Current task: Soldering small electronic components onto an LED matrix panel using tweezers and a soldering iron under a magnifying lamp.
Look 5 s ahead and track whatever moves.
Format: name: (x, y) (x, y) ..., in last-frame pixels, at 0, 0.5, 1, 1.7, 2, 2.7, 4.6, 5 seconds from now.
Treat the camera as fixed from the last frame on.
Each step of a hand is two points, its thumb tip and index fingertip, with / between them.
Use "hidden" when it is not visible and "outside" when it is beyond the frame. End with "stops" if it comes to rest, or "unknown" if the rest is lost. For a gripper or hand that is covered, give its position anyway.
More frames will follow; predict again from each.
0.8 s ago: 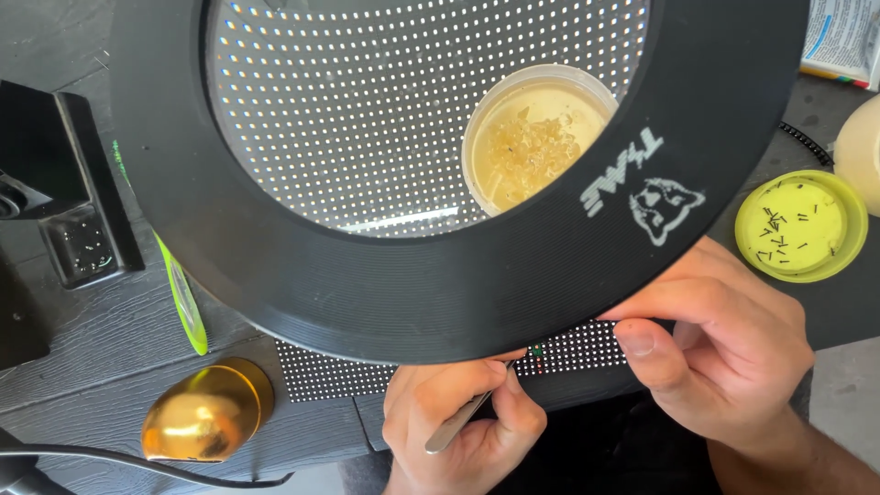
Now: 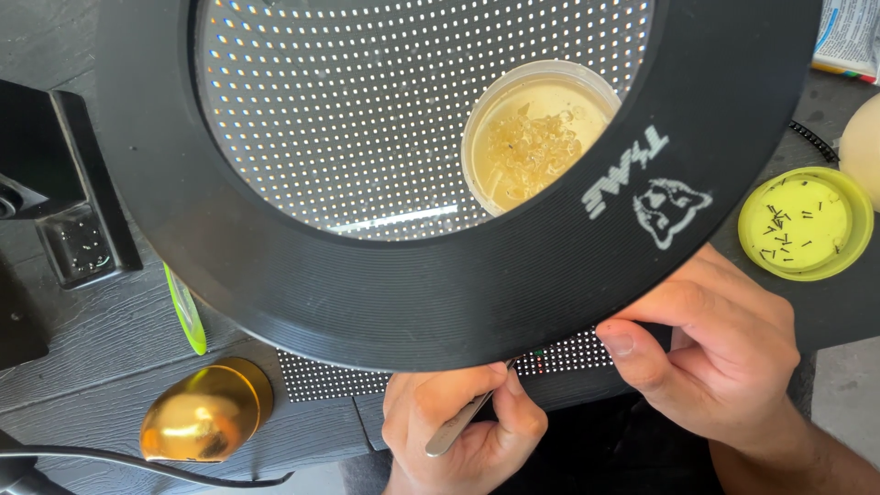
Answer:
metal tweezers: (465, 417) (461, 416) (460, 417) (460, 415) (459, 414) (458, 414) outside hidden
left hand: (504, 370)/(494, 373) (501, 369)/(493, 375) (500, 368)/(491, 375) (500, 370)/(491, 375) (499, 369)/(491, 374) (501, 369)/(489, 373) outside outside
right hand: (611, 321)/(612, 320) (610, 322)/(607, 313) (607, 322)/(604, 311) (610, 323)/(606, 312) (609, 320)/(607, 314) (606, 321)/(604, 312) (724, 271)/(700, 288) outside

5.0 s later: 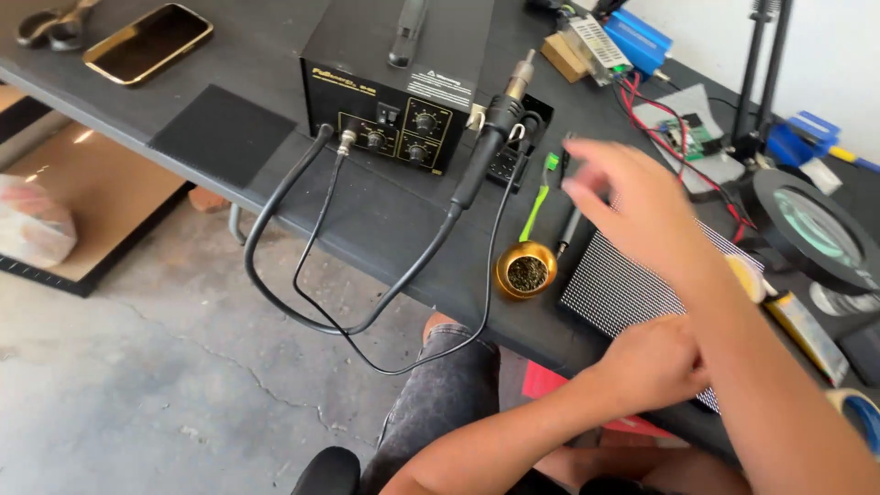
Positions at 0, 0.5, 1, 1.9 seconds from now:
black soldering iron: (529, 127) (541, 135) (620, 302) (587, 334)
gold dome-shaped tip cleaner: (525, 271) (525, 271) (525, 271) (520, 309)
left hand: (708, 361)/(697, 352) (683, 344)/(667, 356) (596, 301)/(587, 288) (709, 346)/(712, 330)
right hand: (572, 188)/(567, 152) (529, 147)/(522, 128) (570, 302)/(571, 287) (551, 338)/(546, 296)

